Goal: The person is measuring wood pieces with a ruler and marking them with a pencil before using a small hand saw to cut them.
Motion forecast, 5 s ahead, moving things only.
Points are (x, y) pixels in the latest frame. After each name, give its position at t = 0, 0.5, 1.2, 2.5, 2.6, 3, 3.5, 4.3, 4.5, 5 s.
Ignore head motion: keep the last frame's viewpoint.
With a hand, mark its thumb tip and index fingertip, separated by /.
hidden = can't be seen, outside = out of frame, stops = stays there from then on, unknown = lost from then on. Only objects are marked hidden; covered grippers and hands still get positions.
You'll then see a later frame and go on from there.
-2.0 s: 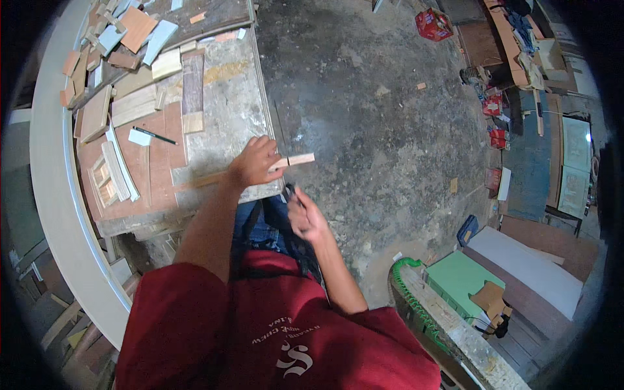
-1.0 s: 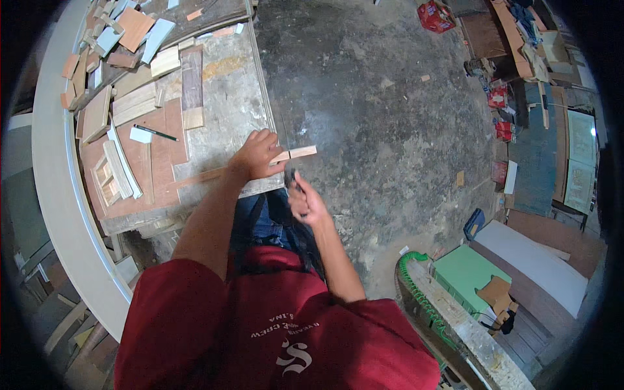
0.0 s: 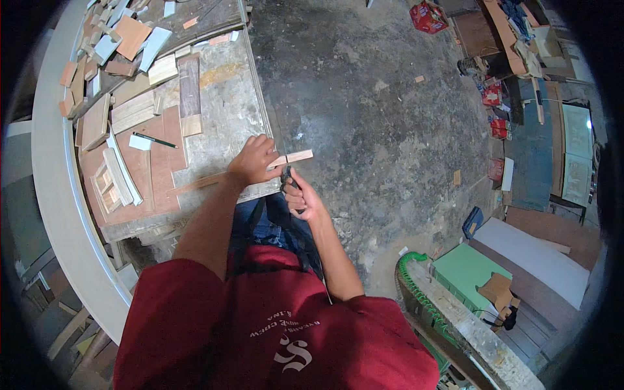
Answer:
small hand saw with black handle: (288, 164) (287, 178) (286, 178) (289, 175) (288, 175) (287, 176) (288, 179) (287, 162) (289, 182) (289, 157)
right hand: (295, 174)/(293, 188) (296, 186)/(294, 198) (296, 187)/(291, 201) (294, 205)/(297, 193) (294, 205)/(296, 191) (292, 200)/(296, 186) (291, 204)/(294, 194) (290, 189)/(296, 192) (290, 199)/(295, 201) (289, 185)/(294, 186)

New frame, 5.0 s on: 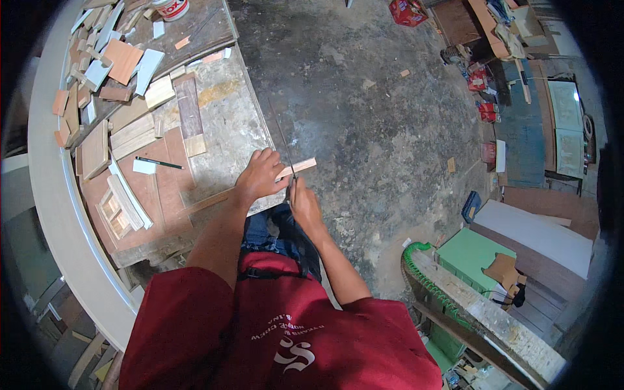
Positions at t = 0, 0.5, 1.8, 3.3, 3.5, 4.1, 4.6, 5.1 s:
small hand saw with black handle: (291, 166) (293, 187) (293, 181) (293, 184) (290, 172) (290, 171) (295, 191) (291, 168)
right hand: (294, 193)/(298, 193) (295, 204)/(301, 206) (297, 199)/(301, 201) (297, 203)/(301, 205) (295, 197)/(300, 199) (296, 199)/(300, 200) (297, 208)/(303, 210) (295, 194)/(300, 194)

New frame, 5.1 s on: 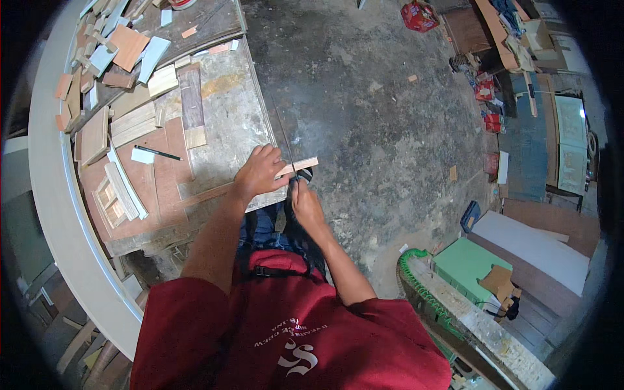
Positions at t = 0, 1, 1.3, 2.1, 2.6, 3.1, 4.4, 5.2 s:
small hand saw with black handle: (293, 166) (293, 161) (292, 170) (289, 187) (289, 165) (290, 172) (293, 173) (293, 176)
right hand: (296, 192)/(300, 192) (295, 188)/(299, 189) (296, 195)/(301, 197) (293, 205)/(298, 206) (291, 192)/(295, 194) (293, 196)/(297, 199) (297, 197)/(301, 199) (298, 202)/(303, 204)

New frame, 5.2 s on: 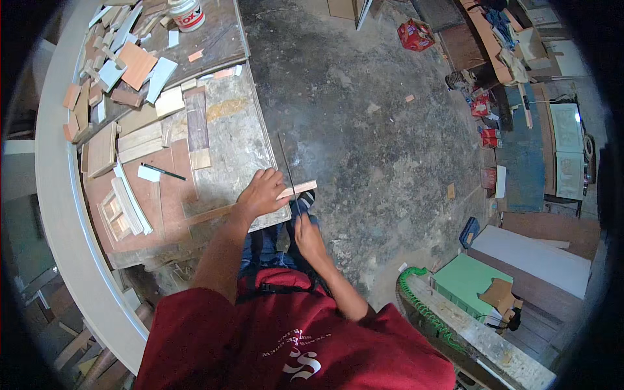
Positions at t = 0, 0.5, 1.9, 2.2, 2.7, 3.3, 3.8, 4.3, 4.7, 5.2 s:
small hand saw with black handle: (294, 197) (294, 190) (295, 198) (294, 184) (297, 203) (297, 205) (295, 188) (296, 200) (293, 186) (299, 209)
right hand: (299, 222)/(303, 224) (296, 214)/(300, 216) (296, 220)/(300, 222) (295, 206)/(299, 208) (298, 219)/(301, 222) (298, 220)/(301, 223) (297, 212)/(301, 215) (298, 219)/(301, 223) (295, 212)/(299, 214) (298, 221)/(302, 223)

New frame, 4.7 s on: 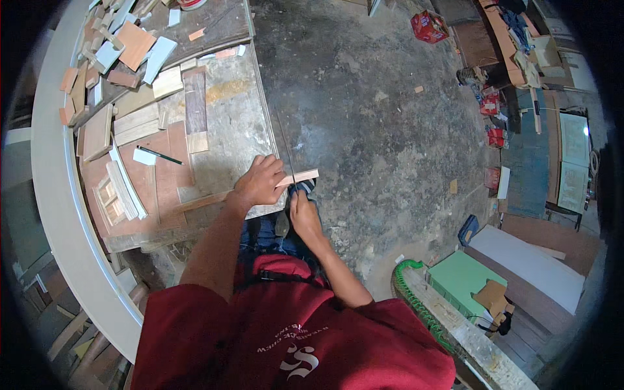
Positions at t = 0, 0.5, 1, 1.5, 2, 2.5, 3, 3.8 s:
small hand saw with black handle: (293, 175) (298, 199) (296, 177) (293, 182) (294, 195) (302, 220) (322, 195) (221, 368)
right hand: (293, 203)/(297, 205) (296, 213)/(300, 214) (296, 200)/(299, 203) (295, 204)/(298, 207) (295, 212)/(299, 214) (308, 243)/(312, 244) (312, 247)/(299, 241) outside

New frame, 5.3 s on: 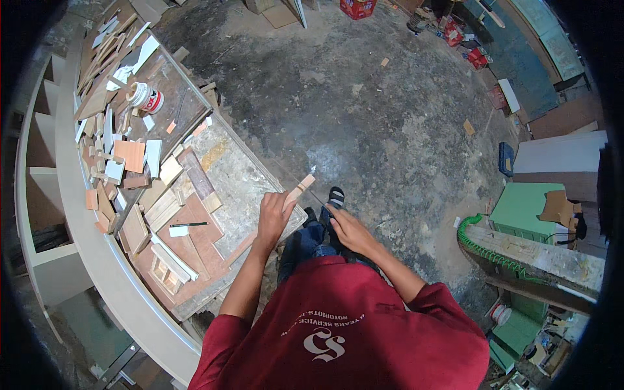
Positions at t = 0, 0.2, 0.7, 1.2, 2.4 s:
left hand: (294, 205)/(289, 194) (285, 198)/(279, 189) (231, 195)/(245, 182) (284, 193)/(277, 179) (261, 188)/(242, 181)
right hand: (334, 222)/(330, 207) (330, 219)/(326, 206) (325, 220)/(322, 208) (327, 225)/(325, 213) (320, 222)/(325, 221)

